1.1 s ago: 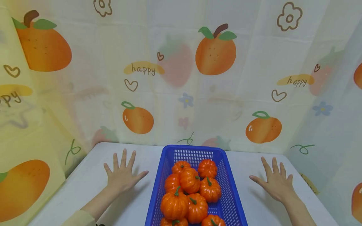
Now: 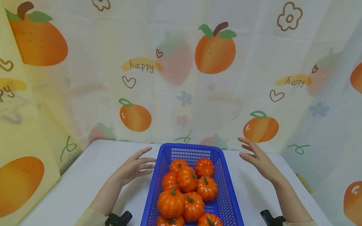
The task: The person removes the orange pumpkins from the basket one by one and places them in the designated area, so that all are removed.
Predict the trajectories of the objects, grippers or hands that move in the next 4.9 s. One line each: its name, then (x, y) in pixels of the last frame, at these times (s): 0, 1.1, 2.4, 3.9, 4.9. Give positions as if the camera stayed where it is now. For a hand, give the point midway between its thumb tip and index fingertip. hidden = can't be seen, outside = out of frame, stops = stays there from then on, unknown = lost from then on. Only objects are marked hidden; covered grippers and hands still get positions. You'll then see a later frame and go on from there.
small orange pumpkin: (187, 179) (187, 179) (188, 179) (202, 138) (239, 136)
left hand: (147, 152) (155, 157) stops
right hand: (234, 145) (187, 145) (183, 170) (202, 129) (238, 135)

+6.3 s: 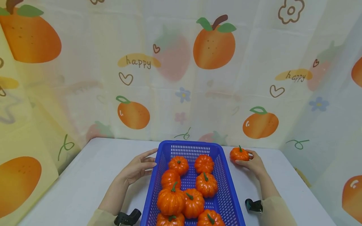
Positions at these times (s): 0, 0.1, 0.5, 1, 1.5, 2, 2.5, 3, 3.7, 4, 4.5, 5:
right hand: (237, 155) (239, 155) (240, 155) (241, 154) (248, 143) (247, 118) (213, 117) (177, 143) (166, 185) (169, 192) (170, 195) (171, 195)

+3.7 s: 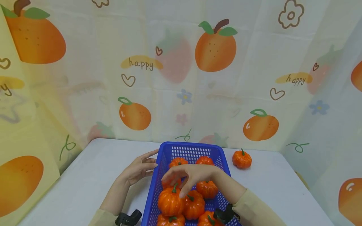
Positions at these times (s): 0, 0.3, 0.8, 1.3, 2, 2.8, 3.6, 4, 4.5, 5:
small orange pumpkin: (171, 202) (173, 202) (174, 202) (175, 202) (178, 188) (204, 150) (246, 131) (261, 138) (266, 153) (264, 159)
right hand: (167, 185) (169, 192) (171, 196) (172, 195) (174, 185) (201, 147) (243, 130) (257, 136) (264, 151) (264, 157)

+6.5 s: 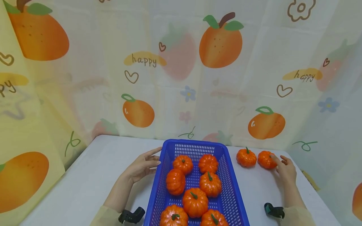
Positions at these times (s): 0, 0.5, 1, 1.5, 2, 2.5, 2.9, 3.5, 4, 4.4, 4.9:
small orange pumpkin: (214, 219) (214, 219) (214, 219) (214, 219) (214, 219) (214, 219) (214, 221) (215, 221) (213, 220) (212, 212) (218, 174)
right hand: (275, 154) (277, 144) (250, 137) (226, 156) (214, 192) (209, 214) (211, 219) (209, 220) (209, 217) (208, 204) (218, 167)

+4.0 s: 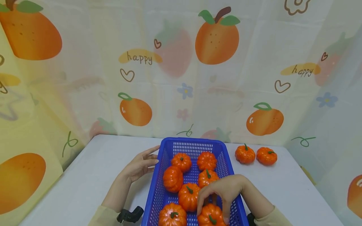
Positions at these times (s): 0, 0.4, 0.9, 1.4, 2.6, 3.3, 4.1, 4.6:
small orange pumpkin: (212, 217) (210, 210) (216, 171) (241, 142) (296, 153) (291, 160) (288, 159) (287, 159)
right hand: (207, 215) (206, 201) (216, 165) (242, 139) (297, 150) (292, 156) (292, 157) (303, 154)

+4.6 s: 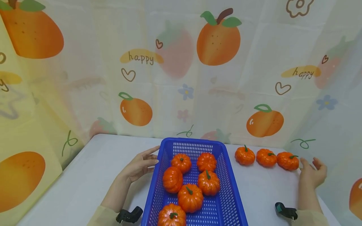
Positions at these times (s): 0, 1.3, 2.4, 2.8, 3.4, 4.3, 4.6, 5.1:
small orange pumpkin: (172, 217) (172, 217) (172, 217) (172, 217) (172, 217) (173, 218) (173, 216) (176, 202)
right hand: (303, 156) (242, 136) (179, 183) (169, 198) (170, 215) (167, 219) (167, 217) (174, 198)

